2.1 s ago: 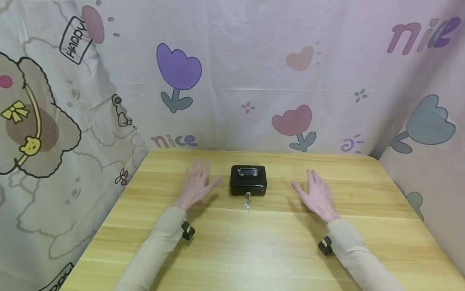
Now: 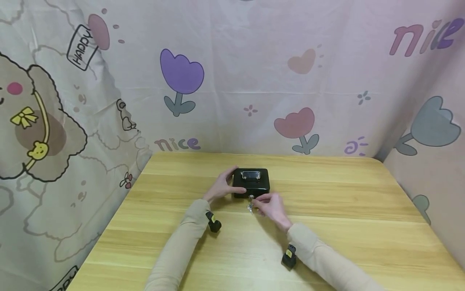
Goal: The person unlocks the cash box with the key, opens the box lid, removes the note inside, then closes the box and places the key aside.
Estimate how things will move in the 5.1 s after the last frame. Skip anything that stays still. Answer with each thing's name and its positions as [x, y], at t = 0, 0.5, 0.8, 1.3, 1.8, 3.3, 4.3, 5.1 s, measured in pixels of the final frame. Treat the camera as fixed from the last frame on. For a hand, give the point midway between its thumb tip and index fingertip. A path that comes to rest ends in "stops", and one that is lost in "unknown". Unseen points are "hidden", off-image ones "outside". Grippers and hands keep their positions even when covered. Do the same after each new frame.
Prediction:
right hand: [248, 205] [248, 204] [248, 204] [248, 205] [256, 199] [263, 183] [267, 181] [267, 172]

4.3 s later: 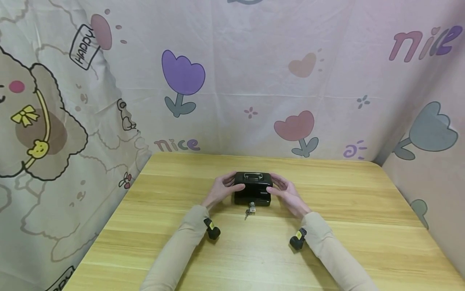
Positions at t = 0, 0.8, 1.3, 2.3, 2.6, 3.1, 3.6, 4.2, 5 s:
left hand: [236, 179] [233, 173] [232, 171] [232, 172] [234, 179] [239, 189] stops
right hand: [266, 183] [267, 174] [270, 172] [269, 173] [267, 177] [255, 184] [247, 192] stops

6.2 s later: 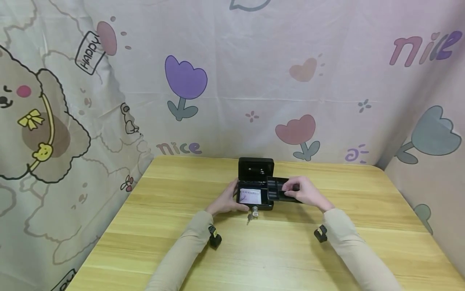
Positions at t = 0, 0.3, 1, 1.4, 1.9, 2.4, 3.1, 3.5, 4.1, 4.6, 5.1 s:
black coin tray: [285, 190] [293, 190] [297, 191] stops
right hand: [280, 194] [289, 195] [293, 195] [293, 196] [293, 196] [293, 196] [269, 190] [254, 191] [245, 192] stops

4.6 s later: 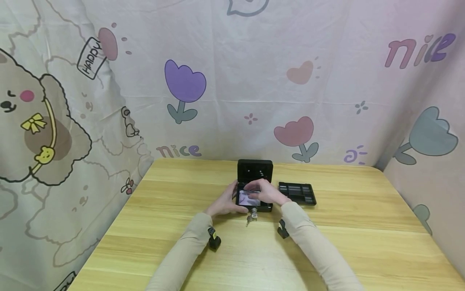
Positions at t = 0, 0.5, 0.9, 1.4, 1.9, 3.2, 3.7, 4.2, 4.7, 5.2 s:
folded purple banknote: [249, 198] [249, 198] [249, 198] [251, 197] [250, 197] [250, 192] [259, 193] [274, 204] [285, 212] [291, 218]
right hand: [242, 195] [242, 195] [241, 194] [242, 192] [241, 191] [244, 185] [254, 186] [270, 196] [281, 206] [285, 212]

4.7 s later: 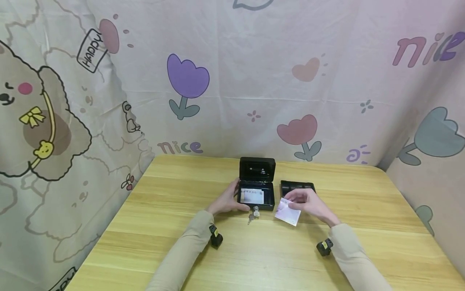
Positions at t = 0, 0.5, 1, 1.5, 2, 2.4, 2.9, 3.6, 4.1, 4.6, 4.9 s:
folded purple banknote: [288, 212] [293, 217] stops
right hand: [284, 205] [288, 211] [287, 213] [288, 212] [289, 212] [289, 212] [288, 211] [277, 198] [257, 191] [246, 191] [245, 191]

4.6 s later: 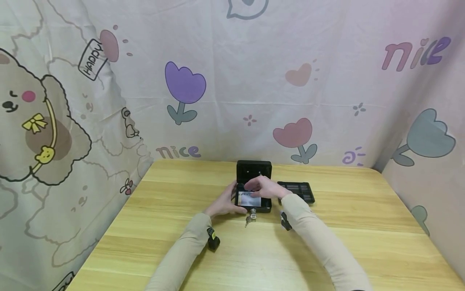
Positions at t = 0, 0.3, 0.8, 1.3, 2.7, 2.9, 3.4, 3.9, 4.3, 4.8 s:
folded pale blue banknote: [249, 199] [249, 199] [250, 199] [250, 199] [253, 198] [253, 198] [254, 195] [260, 193] [275, 196] [290, 201]
right hand: [243, 193] [242, 194] [243, 195] [243, 195] [244, 194] [245, 193] [248, 188] [254, 185] [268, 189] [284, 194]

